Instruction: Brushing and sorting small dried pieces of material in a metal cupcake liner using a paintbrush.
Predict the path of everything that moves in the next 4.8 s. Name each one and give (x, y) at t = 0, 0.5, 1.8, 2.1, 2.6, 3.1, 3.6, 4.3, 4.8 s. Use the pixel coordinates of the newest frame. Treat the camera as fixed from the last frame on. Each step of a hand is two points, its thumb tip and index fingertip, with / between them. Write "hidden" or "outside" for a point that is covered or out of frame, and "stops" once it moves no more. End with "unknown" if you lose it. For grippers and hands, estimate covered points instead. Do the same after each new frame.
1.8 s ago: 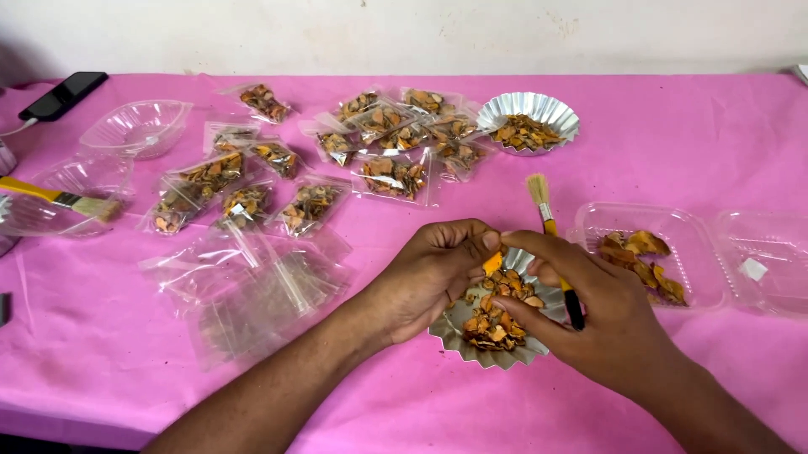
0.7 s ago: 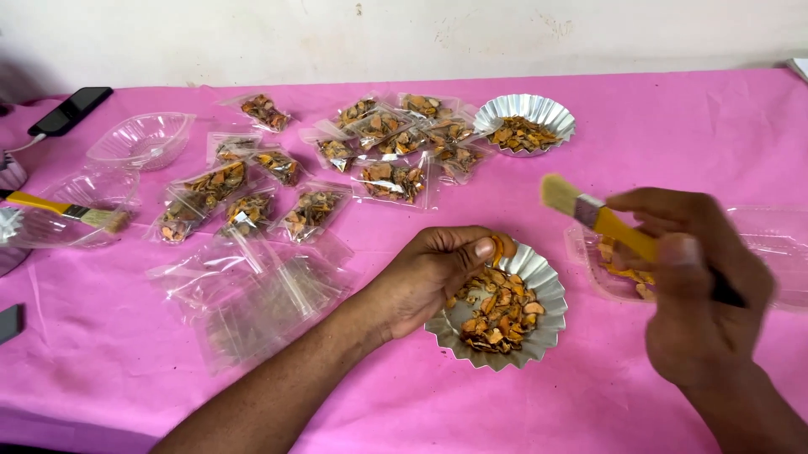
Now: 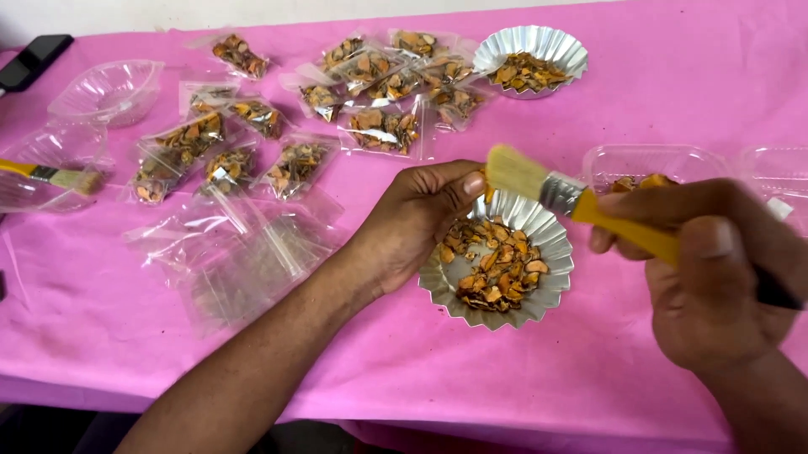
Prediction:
yellow-handled paintbrush: (619, 224) (627, 224) (613, 201) (531, 172) (543, 175) (548, 177) (588, 227) (618, 232) (616, 242)
bright orange dried slice: (489, 185) (490, 189) (486, 182) (499, 218) (504, 210) (508, 202) (473, 171) (482, 181) (483, 178)
left hand: (482, 179)/(510, 175) (487, 183)/(512, 194) (484, 179)/(505, 190) (507, 199)/(495, 217) (501, 189)/(504, 213) (494, 193)/(531, 207) (473, 168)/(463, 187) (477, 175)/(489, 195) (479, 171)/(495, 197)
right hand: (682, 228)/(607, 219) (702, 225)/(611, 224) (640, 229)/(594, 197) (491, 230)/(500, 183) (503, 226)/(511, 183) (507, 228)/(516, 176) (609, 230)/(593, 202) (611, 235)/(589, 216) (610, 239)/(590, 222)

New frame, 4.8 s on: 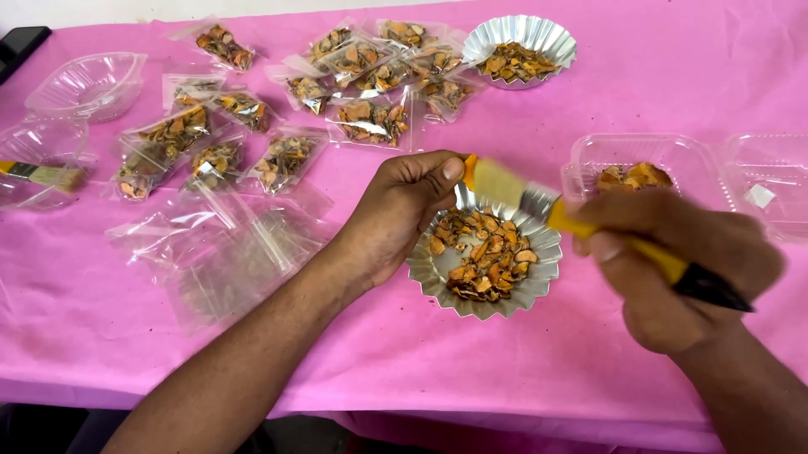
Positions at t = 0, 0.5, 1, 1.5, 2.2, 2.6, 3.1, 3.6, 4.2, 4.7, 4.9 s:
yellow-handled paintbrush: (600, 233) (607, 245) (560, 170) (663, 132) (539, 187) (551, 183) (624, 206) (588, 233) (592, 252) (590, 248) (586, 240)
bright orange dried slice: (470, 172) (473, 176) (525, 200) (599, 192) stops
small orange dried slice: hidden hidden hidden hidden hidden hidden (489, 197) (481, 188) (481, 187) (477, 183) (483, 190)
left hand: (466, 165)/(481, 191) (465, 169)/(473, 199) (507, 210)/(530, 227) (464, 264)/(473, 265) (486, 225)/(487, 234) (472, 254)/(485, 260) (485, 190)/(477, 204) (474, 184)/(477, 189) (475, 187)/(477, 199) (470, 191)/(466, 201) (464, 197)/(474, 193)
right hand: (594, 230)/(574, 214) (614, 225)/(587, 225) (523, 203)/(527, 192) (635, 162)/(619, 156) (520, 230)/(510, 215) (533, 218)/(524, 215) (627, 209)/(624, 167) (597, 246)/(581, 210) (592, 253)/(571, 231) (590, 246)/(564, 227) (596, 242)/(571, 217)

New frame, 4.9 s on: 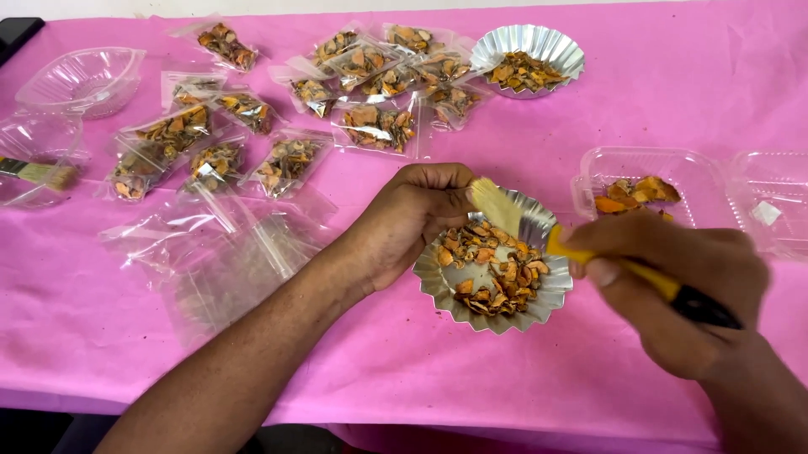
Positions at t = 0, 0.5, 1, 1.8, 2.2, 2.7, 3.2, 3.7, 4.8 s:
yellow-handled paintbrush: (603, 259) (561, 214) (564, 223) (654, 229) (616, 256) (610, 257) (612, 258) (564, 185) (625, 191)
small orange dried slice: (494, 203) (515, 225) (523, 213) (489, 193) (480, 182) (491, 191) (502, 202) (515, 213) hidden
left hand: (473, 208)/(484, 206) (502, 214)/(520, 221) (509, 207)/(542, 204) (479, 183)/(505, 190) (478, 184)/(504, 195) (476, 184)/(485, 203) (479, 186)/(502, 201) (502, 197)/(529, 217) (504, 241)/(499, 244)
right hand: (614, 261)/(588, 234) (514, 243)/(526, 210) (541, 218)/(537, 209) (650, 241)/(629, 210) (616, 256)/(599, 228) (604, 257)/(587, 231) (616, 253)/(598, 229) (513, 231)/(524, 200) (602, 207)/(591, 212)

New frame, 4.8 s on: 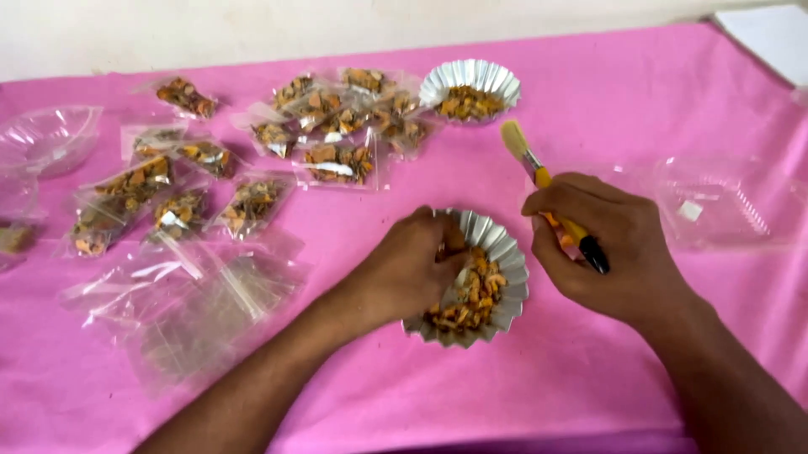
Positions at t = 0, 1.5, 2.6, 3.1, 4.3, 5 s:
yellow-handled paintbrush: (555, 202) (593, 235) (598, 217) (517, 228) (584, 176) (551, 226)
tiny dried chip: hidden (450, 206) (457, 215) (477, 247) hidden hidden
left hand: (463, 256)/(459, 260) (439, 208)/(439, 214) (458, 222)/(447, 239) (473, 242)/(470, 253) (437, 211)/(436, 208) (436, 201)/(440, 198)
right hand: (540, 218)/(530, 223) (581, 239)/(562, 216) (581, 223)/(557, 214) (481, 248)/(483, 238) (586, 197)/(570, 152) (552, 228)/(530, 204)

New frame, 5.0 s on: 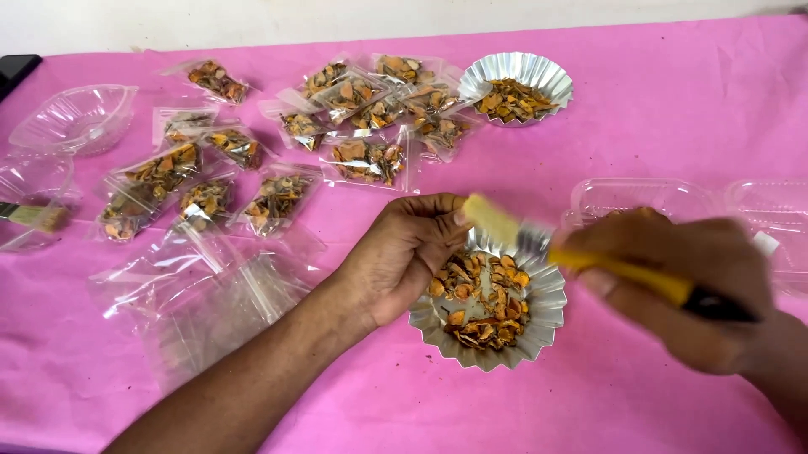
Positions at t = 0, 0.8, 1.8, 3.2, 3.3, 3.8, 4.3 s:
yellow-handled paintbrush: (603, 265) (572, 243) (603, 229) (678, 175) (686, 173) (615, 213) (658, 240)
small orange-brown dried chip: (467, 208) (528, 263) hidden (628, 195) hidden hidden hidden
left hand: (469, 219)/(475, 216) (517, 276)/(520, 276) (506, 245)/(495, 271) (475, 249)/(471, 258) (443, 265)/(454, 268) (435, 283)/(447, 284) (475, 229)/(467, 240)
right hand: (606, 267)/(581, 236) (541, 269)/(519, 251) (572, 228)/(555, 225) (633, 194)/(631, 211) (650, 195)/(642, 204) (587, 228)/(576, 225) (648, 244)/(645, 193)

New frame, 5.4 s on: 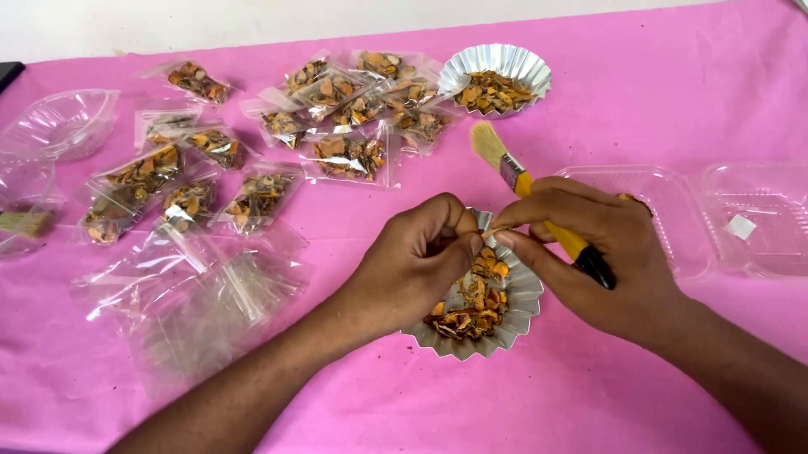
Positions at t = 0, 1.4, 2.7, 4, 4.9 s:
yellow-handled paintbrush: (543, 208) (619, 181) (611, 233) (634, 217) (528, 216)
thin dried sliver: (489, 235) (451, 177) (461, 189) (469, 202) (506, 271)
left hand: (476, 237)/(468, 253) (444, 193)/(460, 213) (454, 201)/(454, 230) (470, 229)/(470, 241) (503, 272)/(487, 283)
right hand: (503, 234)/(500, 234) (660, 162)/(620, 178) (641, 182)/(586, 214) (690, 158)/(626, 195) (508, 264)/(505, 243)

